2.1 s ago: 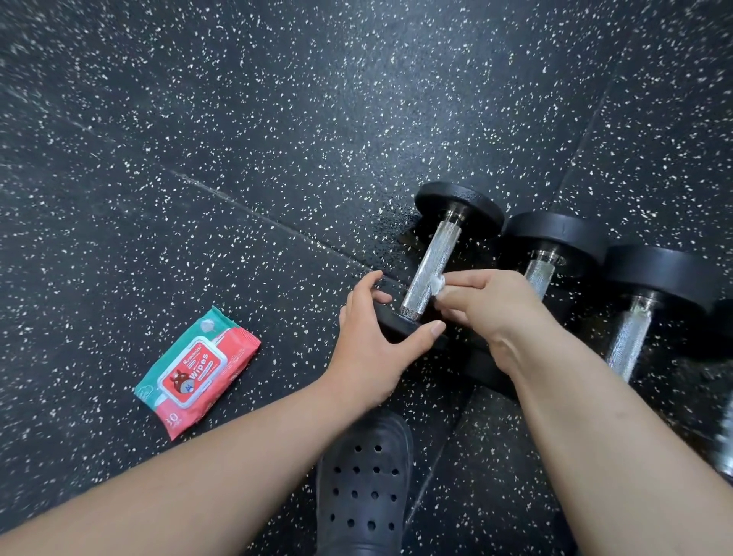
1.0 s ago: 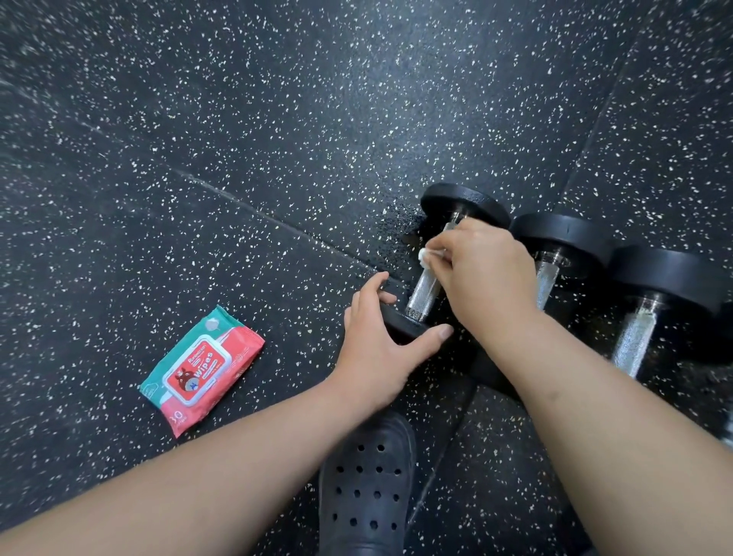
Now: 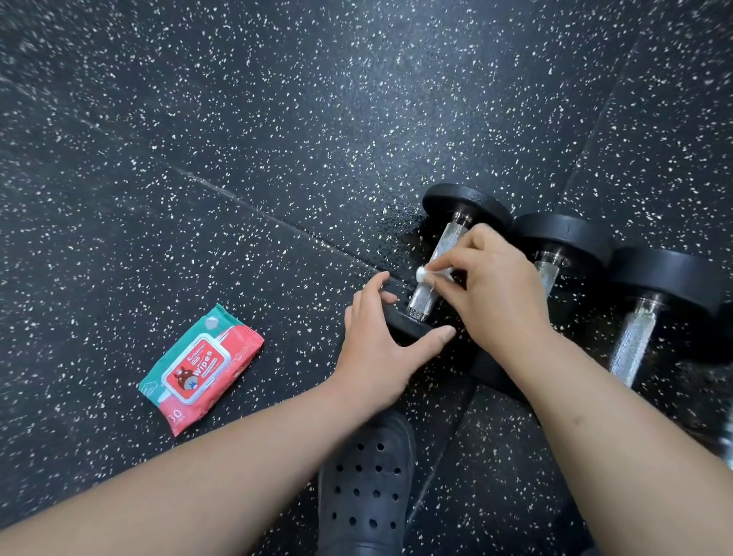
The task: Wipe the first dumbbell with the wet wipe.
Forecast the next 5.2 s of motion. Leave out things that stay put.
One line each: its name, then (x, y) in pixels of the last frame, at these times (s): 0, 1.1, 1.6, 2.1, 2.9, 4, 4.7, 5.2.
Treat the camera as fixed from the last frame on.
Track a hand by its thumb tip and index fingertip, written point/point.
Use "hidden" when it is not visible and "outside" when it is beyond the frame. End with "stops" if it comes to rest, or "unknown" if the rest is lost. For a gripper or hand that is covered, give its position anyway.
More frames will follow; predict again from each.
crumpled white wet wipe: (423, 275) (443, 265) (434, 280) (420, 284) (406, 306) (408, 310) (426, 317) (428, 314)
left hand: (450, 333)/(389, 273) (449, 332)/(384, 271) (450, 334)/(373, 273) (456, 336)/(375, 275) (463, 340)/(372, 279) (463, 343)/(376, 282) stops
right hand: (424, 275)/(431, 271) (445, 270)/(452, 272) (437, 285)/(441, 285) (420, 283)/(426, 280) (410, 293)/(410, 294) (413, 302)/(400, 301) (428, 318)/(425, 315) (434, 323)/(444, 316)

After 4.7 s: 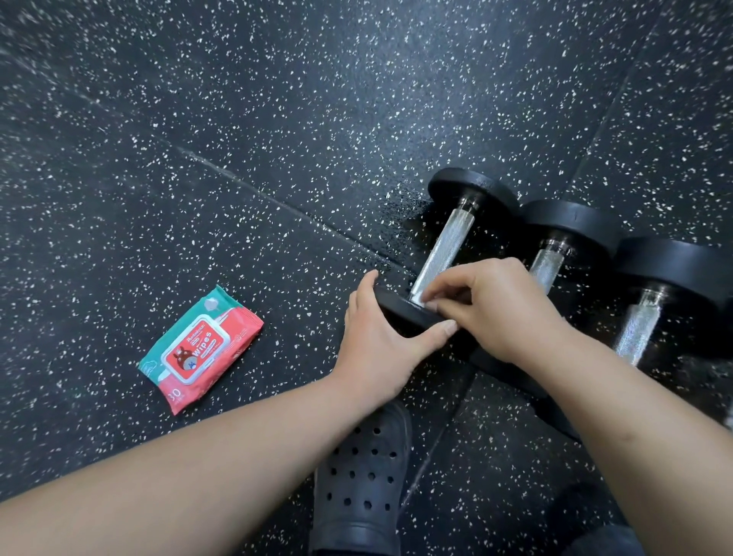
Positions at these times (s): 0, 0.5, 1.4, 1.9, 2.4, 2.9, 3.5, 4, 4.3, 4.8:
crumpled white wet wipe: (426, 303) (428, 300) (403, 289) (403, 289) (416, 298) (416, 284) (416, 268) (422, 267) (421, 278) (429, 277)
right hand: (428, 304)/(424, 301) (434, 309)/(444, 302) (434, 317)/(424, 297) (436, 317)/(429, 302) (419, 296)/(427, 297) (399, 293)/(401, 289) (422, 256)/(419, 260) (422, 255)/(422, 256) (420, 285)/(420, 282) (440, 286)/(442, 282)

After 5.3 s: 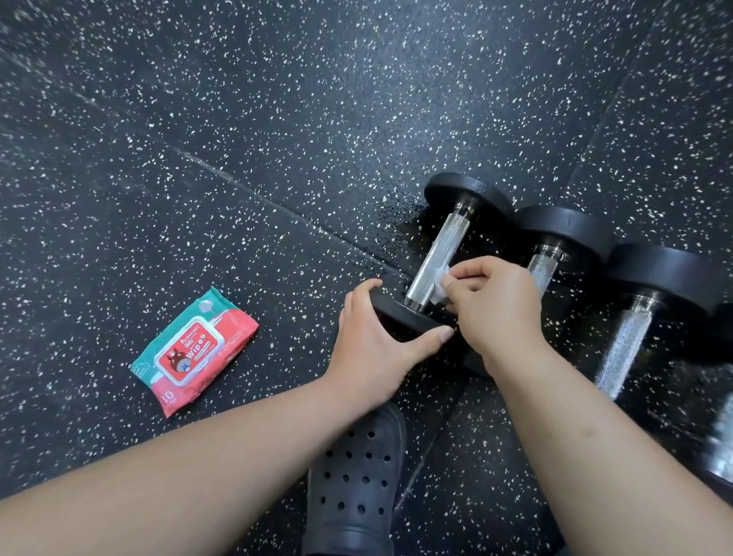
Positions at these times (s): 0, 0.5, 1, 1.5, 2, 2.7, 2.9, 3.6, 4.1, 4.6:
crumpled white wet wipe: (441, 284) (436, 288) (407, 286) (410, 287) (437, 285) (432, 269) (425, 272) (412, 266) (393, 290) hidden
right hand: (441, 273)/(447, 279) (439, 290)/(432, 285) (458, 242)/(405, 274) (472, 225)/(421, 272) (474, 246)/(445, 283) (440, 265)/(445, 263) (429, 276)/(430, 270) (434, 265)/(428, 264) (402, 285)/(380, 277) (401, 281)/(376, 279)

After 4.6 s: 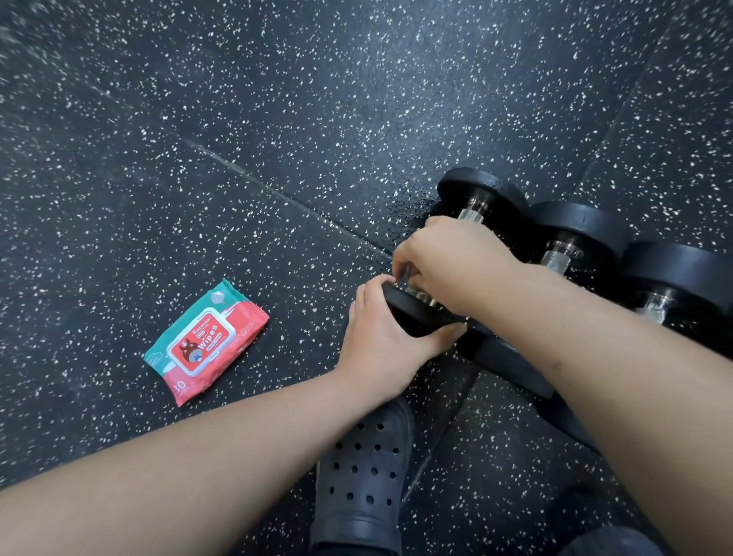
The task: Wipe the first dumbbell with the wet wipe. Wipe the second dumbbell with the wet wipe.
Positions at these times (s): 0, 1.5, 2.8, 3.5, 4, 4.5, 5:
crumpled white wet wipe: hidden (439, 294) (654, 318) (636, 286) (588, 262) (564, 266) (550, 260)
left hand: (468, 331)/(401, 278) (458, 329)/(396, 278) (528, 346)/(467, 281) (493, 297)/(489, 275) (480, 295)/(439, 274) (479, 305)/(440, 276) (478, 307)/(444, 277)
right hand: (413, 276)/(387, 273) (443, 314)/(430, 286) (656, 326)/(679, 316) (644, 298)/(650, 295) (597, 277)/(605, 273) (586, 280)/(583, 269) (580, 279)/(577, 266)

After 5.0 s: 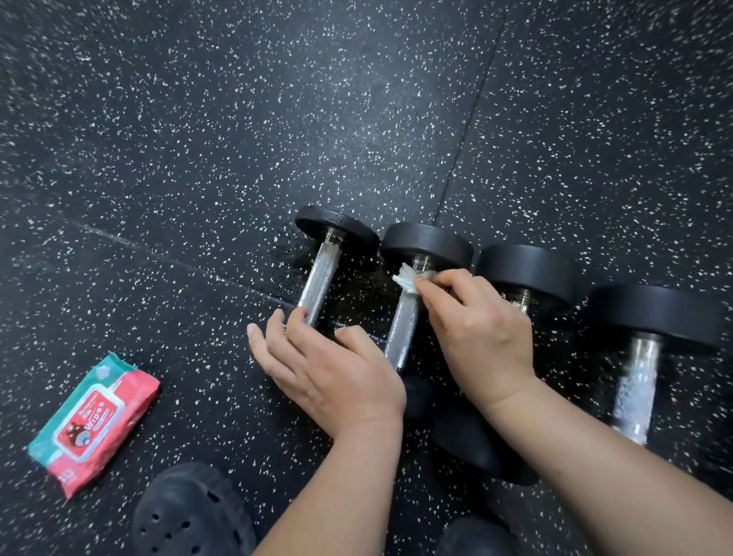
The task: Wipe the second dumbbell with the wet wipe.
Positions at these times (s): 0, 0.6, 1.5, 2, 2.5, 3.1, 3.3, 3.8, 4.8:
crumpled white wet wipe: (408, 279) (412, 273) (407, 273) (410, 269) (401, 278) (398, 289) (403, 274) (421, 270) (437, 279)
left hand: (336, 338)/(304, 313) (439, 409)/(339, 369) (451, 398)/(367, 387) (452, 401)/(366, 388) (454, 401)/(365, 389) (447, 401)/(363, 385) (450, 400)/(365, 386) (450, 400)/(364, 386) (444, 401)/(363, 387)
right hand: (440, 292)/(432, 281) (440, 290)/(431, 276) (439, 306)/(427, 265) (403, 326)/(409, 283) (425, 316)/(421, 280) (432, 309)/(420, 269) (442, 312)/(433, 276) (421, 270)/(433, 274) (432, 283)/(428, 277)

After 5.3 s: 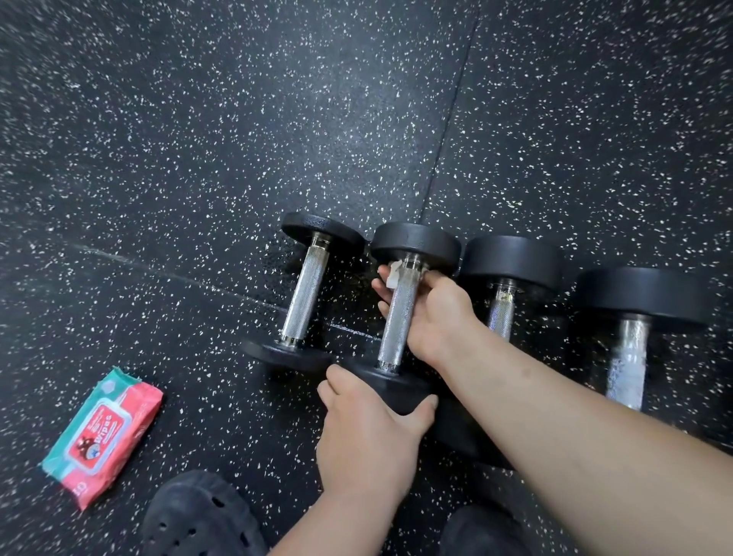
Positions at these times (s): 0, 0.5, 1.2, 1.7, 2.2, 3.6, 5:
crumpled white wet wipe: (396, 274) (414, 270) (411, 272) (398, 287) (395, 286) (423, 285) (424, 282)
right hand: (427, 280)/(394, 274) (415, 269)/(408, 272) (415, 267)/(411, 271) (411, 289)/(409, 282) (406, 299)/(401, 285) (424, 285)/(423, 280) (422, 287)/(421, 279)

